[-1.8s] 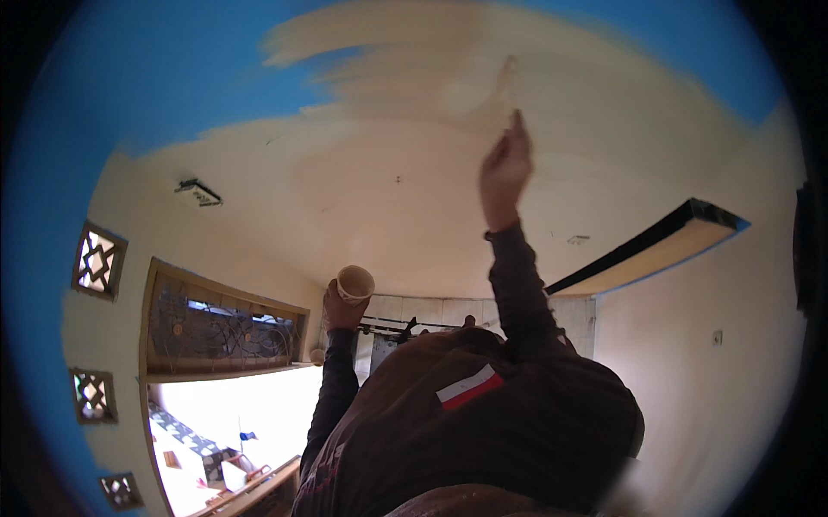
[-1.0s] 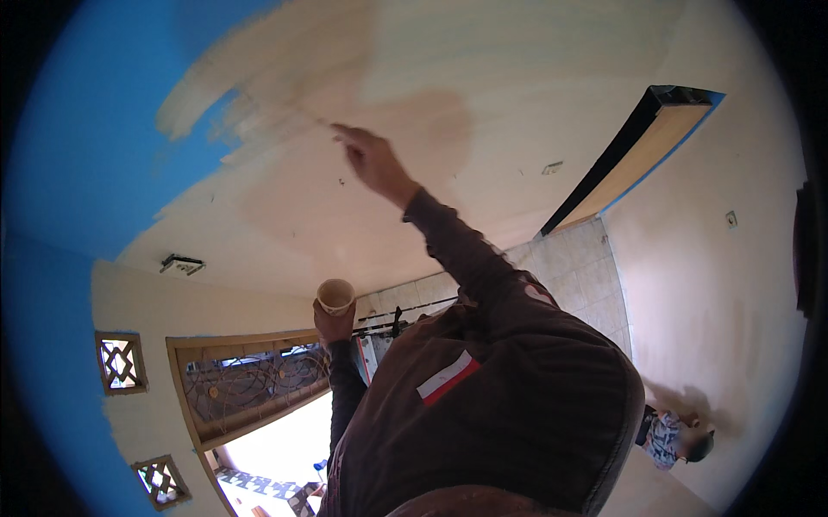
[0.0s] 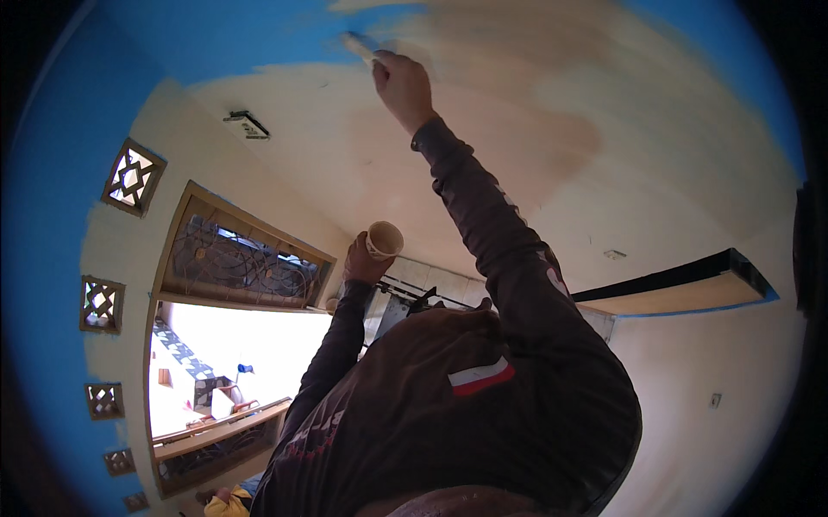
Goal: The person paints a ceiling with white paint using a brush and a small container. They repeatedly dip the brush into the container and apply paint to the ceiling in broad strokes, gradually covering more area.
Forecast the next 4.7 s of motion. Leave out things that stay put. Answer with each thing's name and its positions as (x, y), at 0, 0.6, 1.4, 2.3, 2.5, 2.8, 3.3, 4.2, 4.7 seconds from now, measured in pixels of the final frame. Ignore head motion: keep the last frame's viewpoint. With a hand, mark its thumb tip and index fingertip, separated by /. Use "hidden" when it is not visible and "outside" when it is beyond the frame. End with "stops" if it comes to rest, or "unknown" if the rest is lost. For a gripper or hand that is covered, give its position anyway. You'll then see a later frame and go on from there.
paintbrush with red-tipped handle: (367, 54) (524, 99) hidden (442, 23) (468, 29) (445, 83) (426, 214) (361, 73) (426, 57)
right hand: (374, 62)/(375, 53) (521, 110)/(526, 99) (364, 41)/(343, 29) (476, 39)/(457, 22) (498, 48)/(480, 29) (474, 95)/(468, 81) (439, 203)/(444, 212) (373, 86)/(376, 82) (435, 71)/(440, 69)

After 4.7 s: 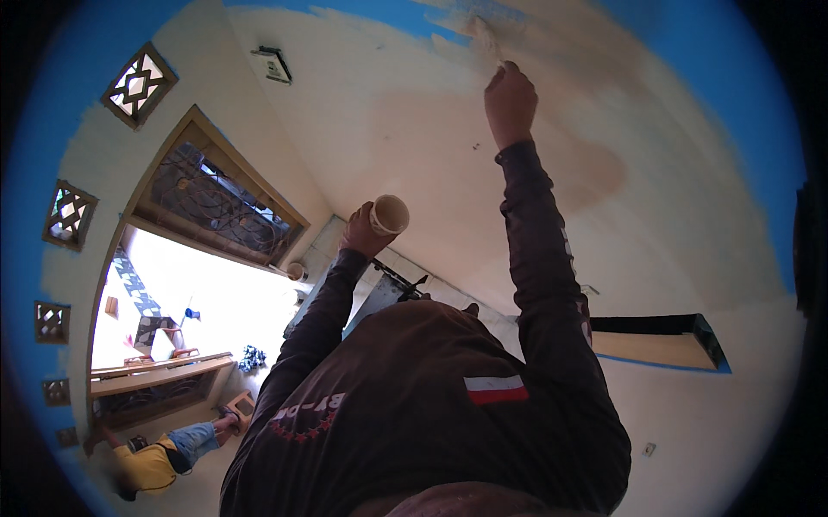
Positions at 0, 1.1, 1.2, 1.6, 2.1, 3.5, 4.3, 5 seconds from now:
paintbrush with red-tipped handle: (495, 54) (559, 65) (556, 62) (519, 27) (564, 95) (432, 207) (406, 206) (415, 216)
right hand: (500, 70)/(504, 70) (576, 108)/(568, 73) (571, 111)/(563, 72) (543, 62)/(526, 31) (580, 141)/(572, 100) (447, 205)/(447, 204) (413, 203)/(417, 202) (434, 224)/(436, 217)

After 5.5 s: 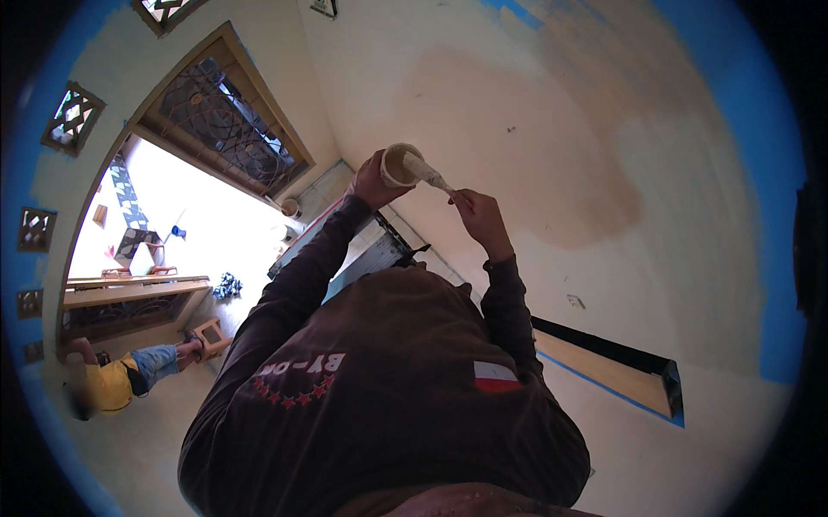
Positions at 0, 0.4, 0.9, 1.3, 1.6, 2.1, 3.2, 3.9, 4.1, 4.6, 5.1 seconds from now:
paintbrush with red-tipped handle: (436, 180) (437, 183) (436, 182) (430, 182) (423, 180) (426, 185) (435, 181) (437, 173) (431, 176) (478, 89) outside
right hand: (452, 195)/(454, 201) (454, 198)/(455, 203) (450, 197)/(450, 200) (442, 196)/(444, 199) (435, 195)/(437, 198) (436, 198)/(436, 202) (450, 196)/(444, 208) (453, 187)/(447, 201) (450, 189)/(444, 202) (491, 106)/(480, 115) (503, 11)/(509, 24)

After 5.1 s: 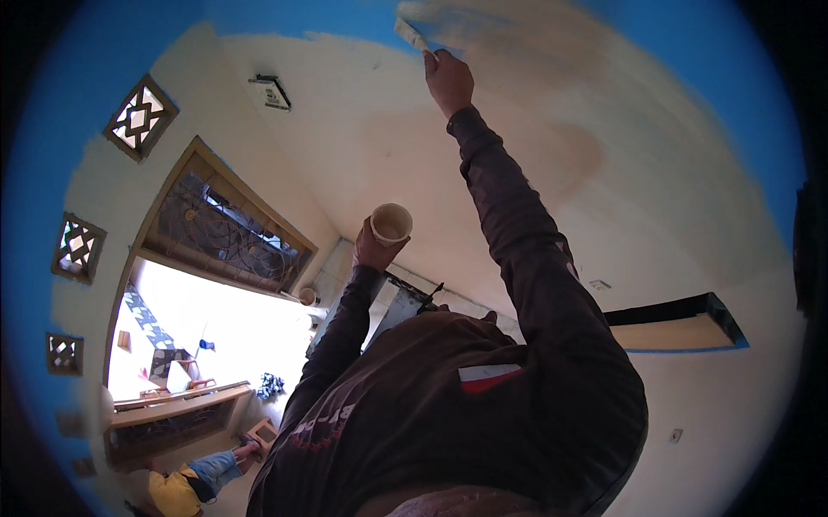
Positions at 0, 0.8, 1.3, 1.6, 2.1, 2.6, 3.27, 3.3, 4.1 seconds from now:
paintbrush with red-tipped handle: (420, 44) (437, 66) (487, 60) (545, 90) (444, 24) (543, 69) (556, 68) (562, 72) (433, 50)
right hand: (425, 54)/(435, 63) (437, 74)/(447, 82) (492, 70)/(501, 80) (546, 102)/(550, 111) (444, 31)/(453, 41) (543, 81)/(546, 94) (560, 76)/(565, 90) (568, 82)/(574, 97) (449, 75)/(444, 54)

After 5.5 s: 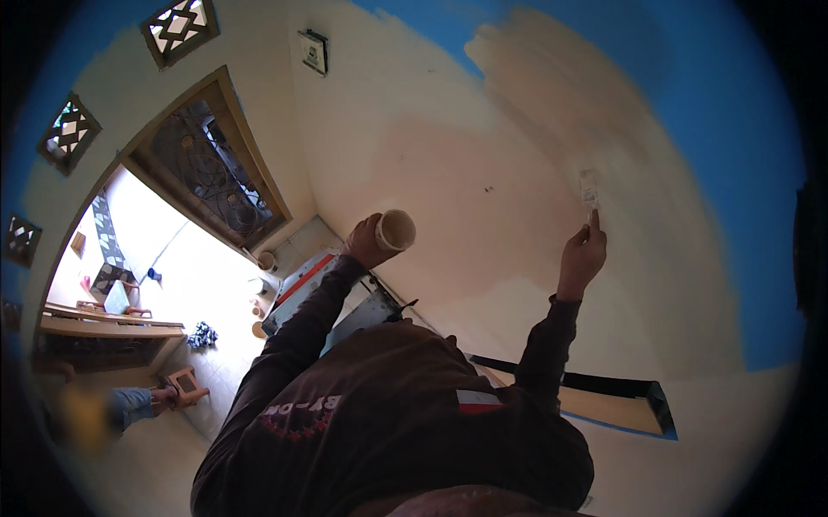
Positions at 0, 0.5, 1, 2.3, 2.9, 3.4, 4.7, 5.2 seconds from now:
paintbrush with red-tipped handle: (591, 199) (564, 141) (609, 206) (549, 94) (595, 140) (521, 47) (591, 124) (677, 277)
right hand: (584, 225)/(594, 205) (565, 172)/(569, 150) (604, 233)/(614, 212) (552, 120)/(555, 98) (590, 163)/(600, 139) (524, 70)/(526, 50) (593, 146)/(595, 129) (671, 291)/(683, 279)

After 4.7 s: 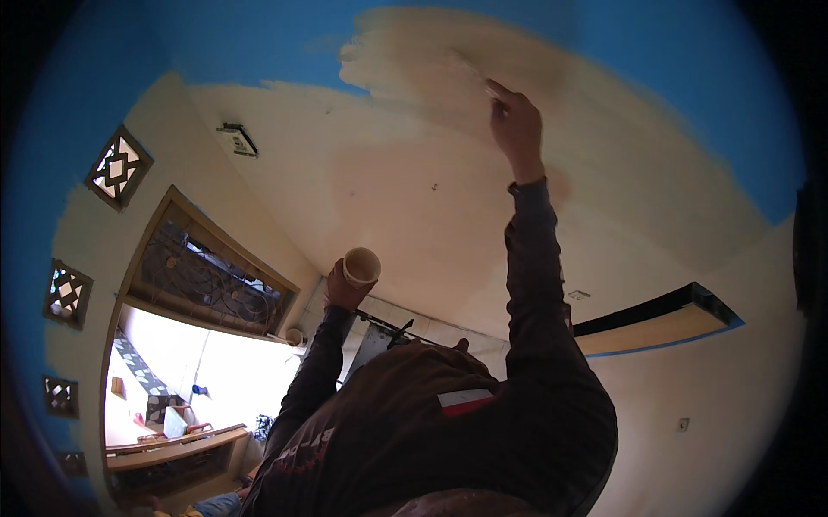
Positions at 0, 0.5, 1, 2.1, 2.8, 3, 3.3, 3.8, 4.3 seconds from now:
paintbrush with red-tipped handle: (481, 80) (652, 174) (637, 145) (720, 180) (577, 73) (621, 102) (712, 177) (573, 168) (351, 72)
right hand: (495, 99)/(488, 82) (654, 191)/(660, 173) (640, 162)/(645, 145) (716, 185)/(717, 185) (577, 94)/(583, 81) (622, 108)/(628, 96) (717, 189)/(721, 181) (573, 186)/(573, 168) (358, 79)/(358, 69)

